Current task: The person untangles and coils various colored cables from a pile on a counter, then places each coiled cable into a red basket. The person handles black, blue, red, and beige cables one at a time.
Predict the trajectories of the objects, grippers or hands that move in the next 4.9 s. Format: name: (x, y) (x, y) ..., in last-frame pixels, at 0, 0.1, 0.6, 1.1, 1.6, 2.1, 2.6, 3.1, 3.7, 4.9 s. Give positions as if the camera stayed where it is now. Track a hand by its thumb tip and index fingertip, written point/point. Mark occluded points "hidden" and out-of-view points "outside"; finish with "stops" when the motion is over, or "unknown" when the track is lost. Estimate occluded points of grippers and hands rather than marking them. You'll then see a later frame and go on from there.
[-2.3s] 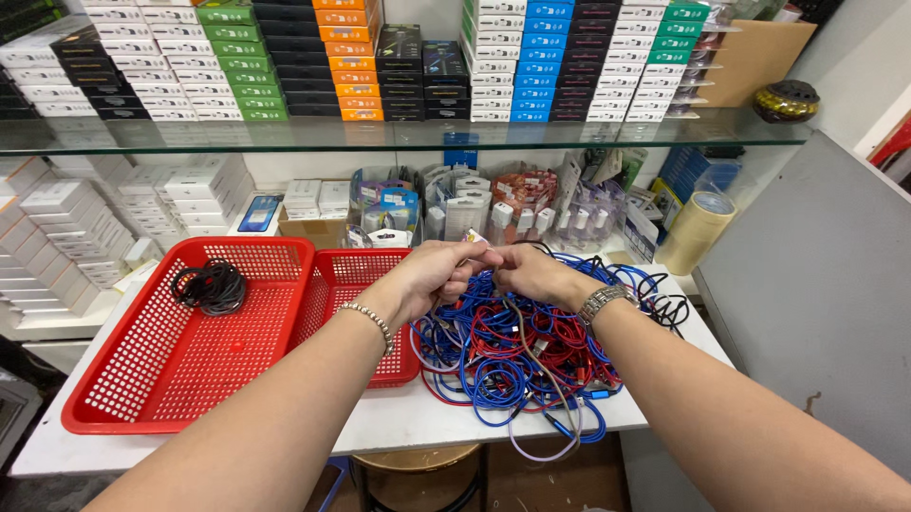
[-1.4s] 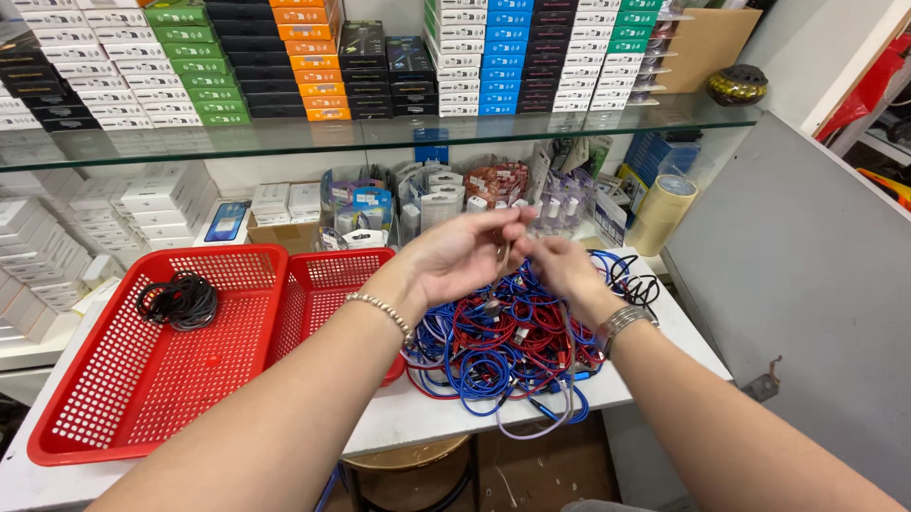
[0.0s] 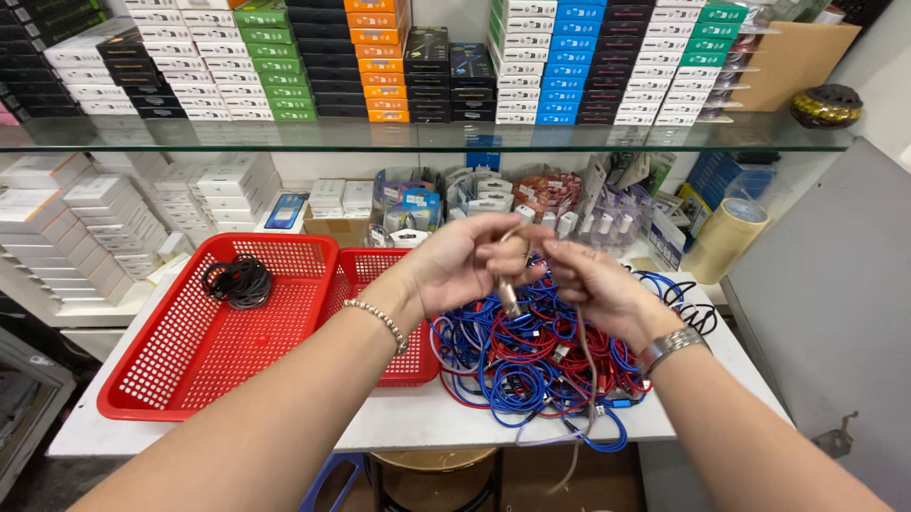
beige cable: (534, 263) (509, 262) (479, 265) (482, 259) (390, 241) (407, 248) (422, 282) (456, 276) (430, 264) (419, 276)
left hand: (519, 213)/(554, 233) (485, 190)/(516, 190) (455, 213)/(475, 233) (442, 258)/(447, 294) (414, 235)/(408, 248) (387, 207)/(403, 208) (425, 243)/(434, 273) (444, 279)/(456, 276) (435, 271)/(440, 278) (404, 272)/(400, 267)
right hand: (550, 240)/(539, 248) (505, 273)/(493, 284) (503, 253)/(499, 264) (516, 248)/(505, 256) (418, 327)/(402, 338) (431, 316)/(417, 320) (447, 259)/(446, 261) (472, 256)/(478, 254) (447, 261)/(451, 253) (435, 266)/(431, 256)

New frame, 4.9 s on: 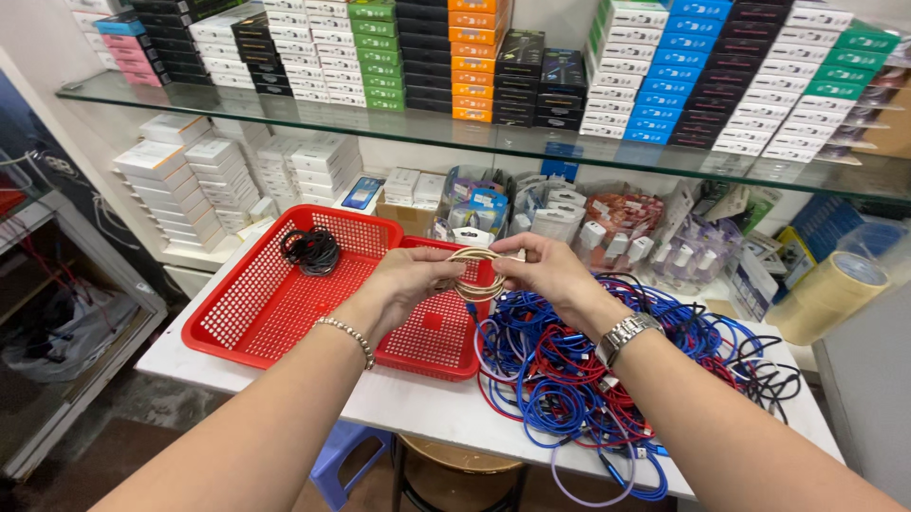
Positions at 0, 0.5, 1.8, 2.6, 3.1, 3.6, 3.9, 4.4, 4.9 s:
beige cable: (477, 273) (343, 238) (315, 235) stops
black cable: hidden hidden hidden (637, 279) (586, 205) (498, 259) (539, 258) (534, 265) (600, 254)
left hand: (463, 266)/(460, 261) (313, 230)/(315, 227) (351, 219)/(357, 220) (601, 275)/(605, 278) (569, 191)/(591, 197) (496, 214)/(509, 219) (458, 229)/(475, 236) (461, 192)/(469, 203) (568, 232)/(584, 258)
right hand: (495, 265)/(492, 255) (366, 234)/(366, 229) (377, 210)/(378, 214) (712, 294)/(746, 296) (587, 245)/(577, 242) (532, 257)/(520, 269) (657, 233)/(650, 252) (762, 347)/(807, 369) (627, 292)/(643, 301)

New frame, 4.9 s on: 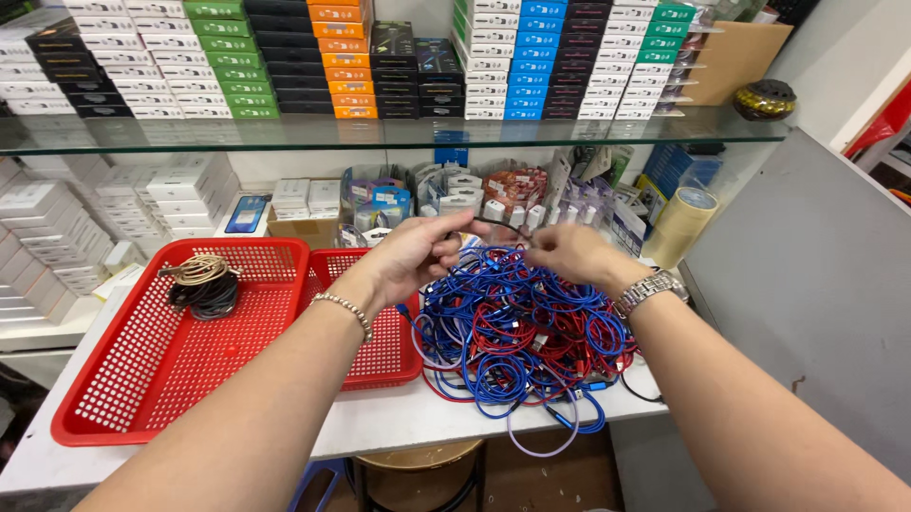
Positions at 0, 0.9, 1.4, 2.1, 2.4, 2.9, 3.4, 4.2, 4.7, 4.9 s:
black cable: (498, 228) (465, 199) (446, 187) (483, 252) (503, 217) (518, 262) (458, 223) (429, 260) (416, 160) (407, 267)
left hand: (466, 212)/(485, 233) (387, 212)/(407, 229) (417, 210)/(447, 222) (462, 255)/(465, 281) (466, 177)/(499, 187) (499, 262)/(488, 301) (415, 170)/(432, 157) (389, 260)/(369, 299) (383, 123)/(397, 116) (419, 210)/(420, 229)
right hand: (528, 257)/(543, 262) (516, 168)/(486, 183) (479, 185)/(466, 202) (514, 244)/(502, 261) (532, 232)/(516, 242) (546, 264)/(538, 279) (546, 281)/(532, 296) (551, 254)/(535, 262) (463, 317)/(442, 326) (408, 328)/(397, 334)

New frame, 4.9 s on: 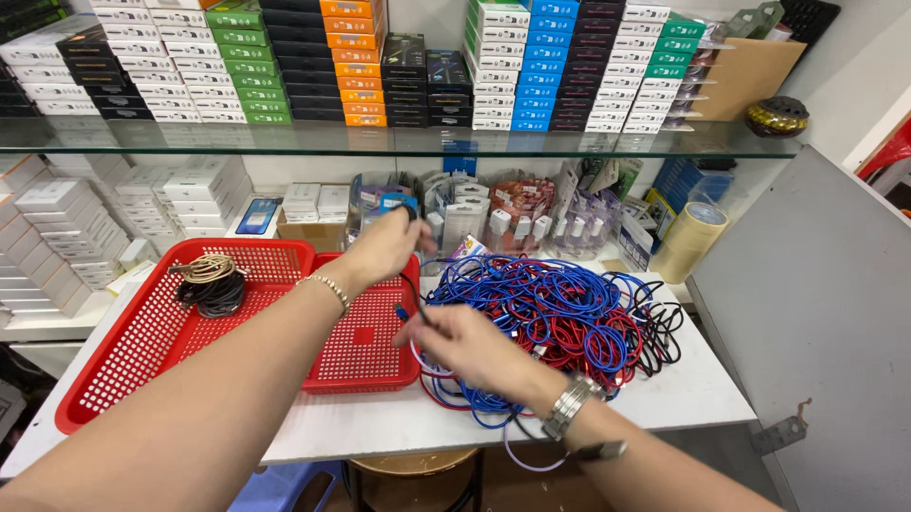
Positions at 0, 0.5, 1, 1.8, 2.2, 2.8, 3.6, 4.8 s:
black cable: (410, 270) (454, 209) (456, 247) (433, 249) (420, 250) (439, 264) (463, 245) (439, 238)
left hand: (424, 216)/(425, 234) (427, 164)/(442, 167) (444, 243)/(438, 275) (434, 212)/(452, 222) (412, 214)/(420, 215) (441, 235)/(441, 250) (446, 239)/(455, 244) (430, 235)/(431, 244)
right hand: (407, 330)/(396, 336) (522, 244)/(503, 227) (500, 232)/(486, 221) (432, 280)/(428, 278) (461, 277)/(455, 277) (462, 255)/(447, 265) (499, 245)/(489, 244) (452, 278)/(459, 273)

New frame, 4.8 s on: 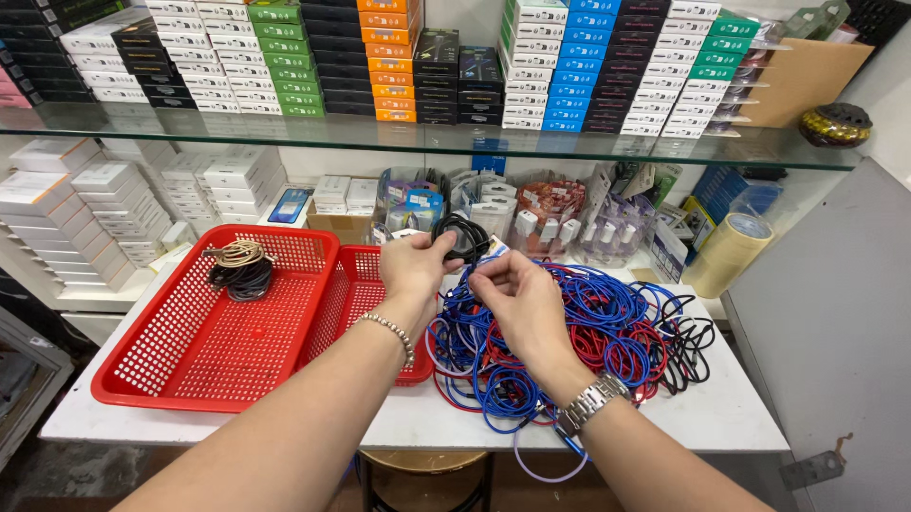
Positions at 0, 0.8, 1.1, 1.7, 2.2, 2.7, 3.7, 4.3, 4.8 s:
black cable: (461, 239) (437, 275) (338, 279) (278, 286) (292, 284) stops
blue cable: hidden hidden hidden hidden hidden hidden (530, 288) (535, 235) (567, 201)
left hand: (454, 234)/(455, 243) (424, 274)/(419, 282) (319, 282)/(319, 288) (264, 298)/(269, 298) (288, 305)/(295, 302) (271, 266)/(279, 272) (517, 273)/(520, 277) (539, 214)/(551, 231) (429, 270)/(432, 262)
right hand: (472, 280)/(480, 275) (444, 276)/(446, 284) (349, 274)/(365, 260) (283, 282)/(293, 279) (299, 283)/(309, 275) (284, 268)/(303, 247) (580, 298)/(592, 292) (549, 236)/(542, 243) (607, 197)/(601, 198)

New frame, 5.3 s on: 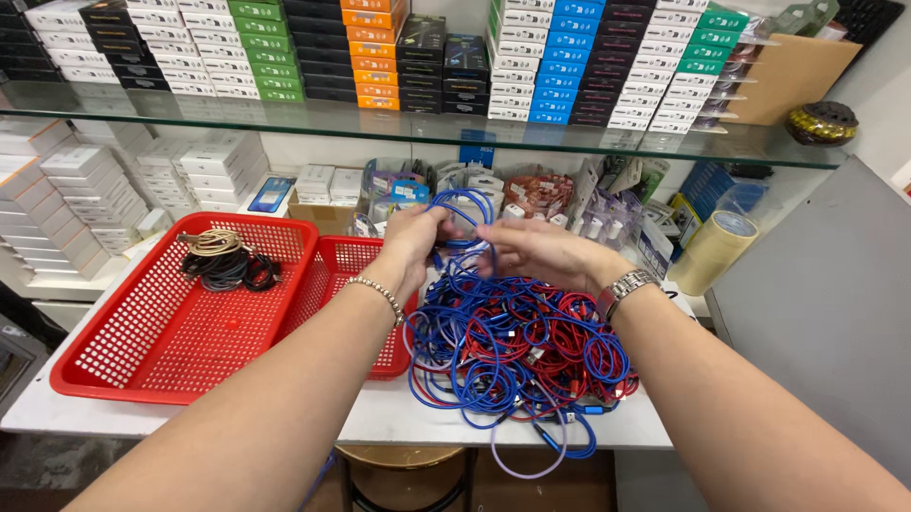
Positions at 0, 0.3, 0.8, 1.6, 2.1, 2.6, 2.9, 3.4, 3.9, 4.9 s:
blue cable: (461, 222) (506, 258) (493, 249) (480, 214) (345, 179) (436, 199) (418, 227) (462, 218) (427, 225) (448, 199)
left hand: (451, 208)/(453, 210) (504, 255)/(498, 261) (506, 217)/(512, 233) (548, 230)/(548, 235) (328, 149)/(340, 152) (470, 230)/(467, 220) (452, 219)/(455, 215) (529, 223)/(532, 231) (447, 177)/(453, 203) (443, 155)/(476, 191)
right hand: (489, 226)/(476, 245) (585, 186)/(579, 200) (560, 222)/(548, 202) (539, 177)/(517, 181) (537, 171)/(530, 193) (526, 97)/(518, 111) (538, 192)/(545, 219) (523, 195)/(507, 213) (482, 225)/(475, 186) (493, 152)/(483, 169)

